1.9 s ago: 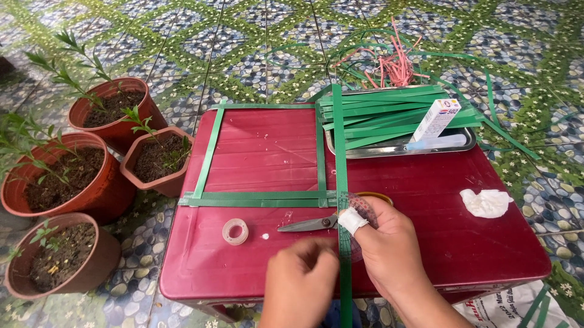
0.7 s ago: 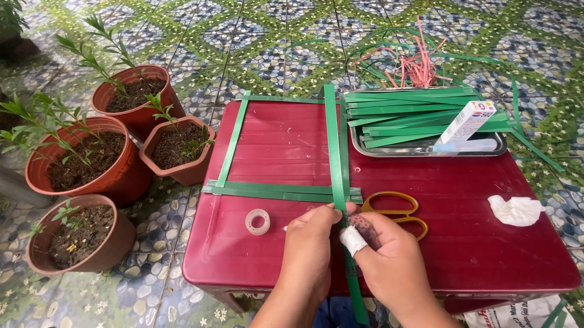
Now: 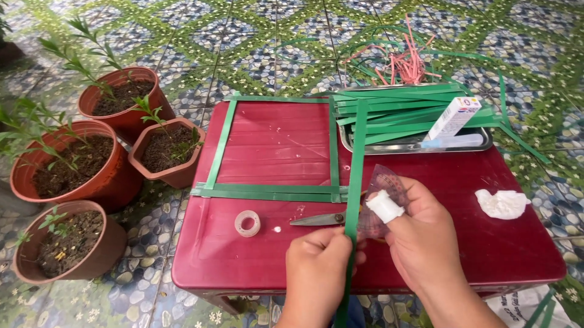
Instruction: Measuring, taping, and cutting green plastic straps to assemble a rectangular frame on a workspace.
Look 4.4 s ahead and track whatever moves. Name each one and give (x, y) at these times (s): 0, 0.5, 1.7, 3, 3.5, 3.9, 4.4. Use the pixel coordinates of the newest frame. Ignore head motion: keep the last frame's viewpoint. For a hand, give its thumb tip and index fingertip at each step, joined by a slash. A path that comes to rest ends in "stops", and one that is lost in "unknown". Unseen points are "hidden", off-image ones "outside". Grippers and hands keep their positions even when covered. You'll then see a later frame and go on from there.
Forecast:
long green plastic strap: (352, 214) (359, 219) (358, 210) (358, 204) stops
left hand: (343, 239)/(364, 238) (350, 247)/(370, 250) (347, 249)/(364, 257) (347, 249)/(363, 255) (346, 251)/(363, 258) (347, 252)/(365, 261) (349, 250)/(360, 259)
right hand: (372, 194)/(376, 181) (361, 201)/(362, 189) (356, 214)/(358, 187) (355, 213)/(357, 189) (356, 213)/(358, 186) (356, 214)/(358, 187) (357, 218)/(359, 188)

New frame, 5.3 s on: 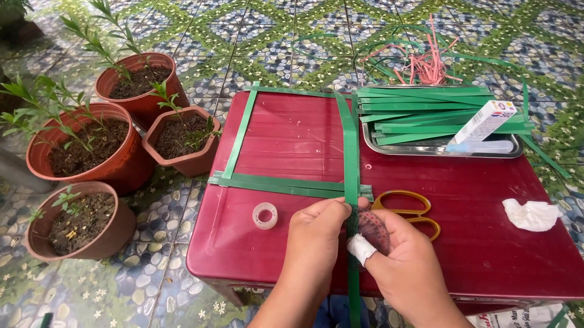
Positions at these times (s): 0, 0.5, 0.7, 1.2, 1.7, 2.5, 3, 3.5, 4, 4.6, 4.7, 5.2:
left hand: (349, 212)/(368, 202) (343, 211)/(361, 205) (341, 211)/(354, 213) (345, 212)/(361, 213) (346, 215)/(348, 227) (345, 215)/(348, 228) (345, 213)/(354, 223) (345, 213)/(349, 223) (344, 211)/(336, 229) (344, 212)/(342, 225) stops

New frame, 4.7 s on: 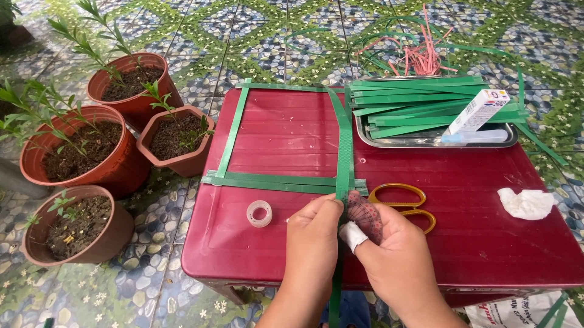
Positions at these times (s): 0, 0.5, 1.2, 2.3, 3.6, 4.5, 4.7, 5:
long green plastic strap: (342, 193) (340, 193) (356, 194) (320, 183) (319, 180) (381, 202) stops
clear plastic protractor: (364, 220) (362, 221) (456, 193) (453, 201) stops
yellow-handled scissors: (385, 200) (385, 200) (385, 200) (402, 233) (371, 222) (443, 191) stops
left hand: (335, 207)/(335, 220) (333, 205)/(336, 219) (331, 223)/(353, 230) (288, 214)/(312, 223) (296, 213)/(322, 217) (350, 239)/(366, 255) (352, 237)/(360, 268) (350, 243)/(365, 268)
right hand: (343, 228)/(345, 199) (342, 229)/(341, 199) (455, 199)/(460, 179) (412, 270)/(405, 252) (351, 251)/(354, 246) (374, 214)/(390, 208) stops

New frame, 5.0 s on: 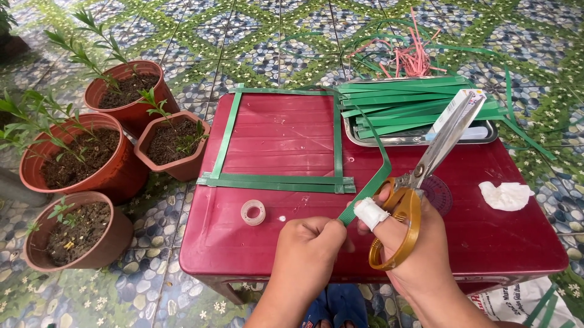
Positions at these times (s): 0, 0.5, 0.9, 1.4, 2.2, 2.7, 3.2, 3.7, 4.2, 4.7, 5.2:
long green plastic strap: (364, 195) (352, 192) (344, 188) (347, 189) (349, 185) (350, 184) (351, 185) (349, 183) stops
yellow-handled scissors: (413, 181) (427, 184) (407, 241) (375, 242) (373, 239) (374, 239) (372, 237) (372, 237) (372, 235) (368, 240) (366, 236)
left hand: (337, 233)/(351, 255) (327, 230)/(346, 250) (321, 228)/(342, 246) (323, 228)/(341, 246) (326, 226)/(343, 245) (327, 226)/(332, 251) (328, 226)/(337, 249) (326, 224)/(336, 248) (324, 215)/(344, 233) (325, 215)/(341, 238) (323, 216)/(337, 238)
right hand: (361, 207)/(375, 199) (410, 225)/(410, 215) (416, 285)/(403, 248) (399, 278)/(404, 267) (388, 272)/(408, 265) (390, 273)/(402, 267) (387, 271)/(399, 265) (388, 269)/(404, 265) (382, 265)/(402, 265) (380, 268)/(390, 270) (377, 265)/(394, 257)

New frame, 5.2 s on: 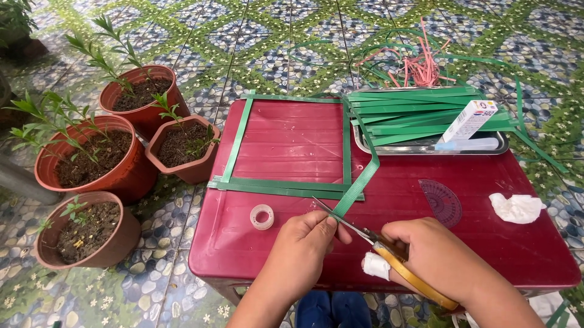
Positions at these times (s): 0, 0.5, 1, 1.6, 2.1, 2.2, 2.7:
long green plastic strap: (355, 190) (354, 189) (350, 189) (344, 186) (350, 186) stops
right hand: (385, 272)/(402, 264) (372, 270)/(394, 268) (381, 272)/(392, 268) (380, 268)/(391, 267) (375, 265)/(397, 258) (374, 261)/(400, 258) (369, 262)/(395, 255)

